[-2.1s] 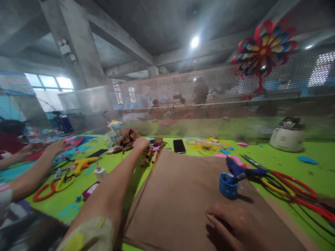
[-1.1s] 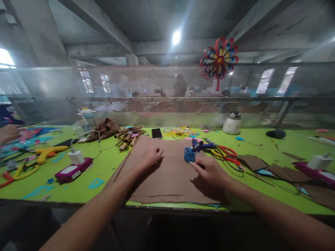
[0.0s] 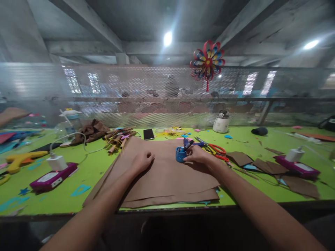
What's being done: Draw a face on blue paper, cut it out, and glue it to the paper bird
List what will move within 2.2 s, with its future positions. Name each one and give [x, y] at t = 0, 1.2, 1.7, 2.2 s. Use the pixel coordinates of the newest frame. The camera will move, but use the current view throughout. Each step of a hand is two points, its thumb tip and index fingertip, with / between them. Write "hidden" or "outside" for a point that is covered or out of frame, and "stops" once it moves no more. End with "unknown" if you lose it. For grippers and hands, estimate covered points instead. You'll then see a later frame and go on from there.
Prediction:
small blue glue pot with brush: [181, 154] hidden hidden [187, 128]
left hand: [154, 156]/[151, 158] [153, 157]/[150, 163] [154, 157]/[150, 163] [158, 161]/[158, 162]

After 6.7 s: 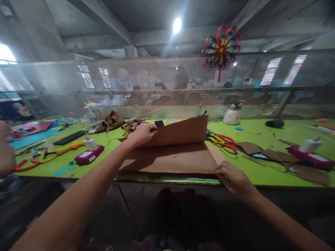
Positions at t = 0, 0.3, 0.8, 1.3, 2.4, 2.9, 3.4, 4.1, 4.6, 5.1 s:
large brown paper sheet: hidden [174, 139] [169, 149] [170, 150] [172, 150] [169, 146] [173, 142] [168, 139] [167, 142] [167, 144]
right hand: [218, 175]/[216, 178] [200, 163]/[195, 158] [198, 177]/[189, 180] unknown

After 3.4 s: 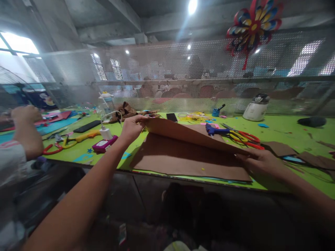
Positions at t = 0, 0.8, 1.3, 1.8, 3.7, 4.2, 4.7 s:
large brown paper sheet: [188, 135] [183, 131] [183, 134] [182, 137] [184, 133] [181, 136] [185, 139]
right hand: [239, 155]/[235, 154] [218, 177]/[211, 174] [214, 168]/[208, 168] [227, 152]/[224, 155] [238, 142]/[239, 151] [197, 212]/[188, 203] [246, 174]/[233, 159]

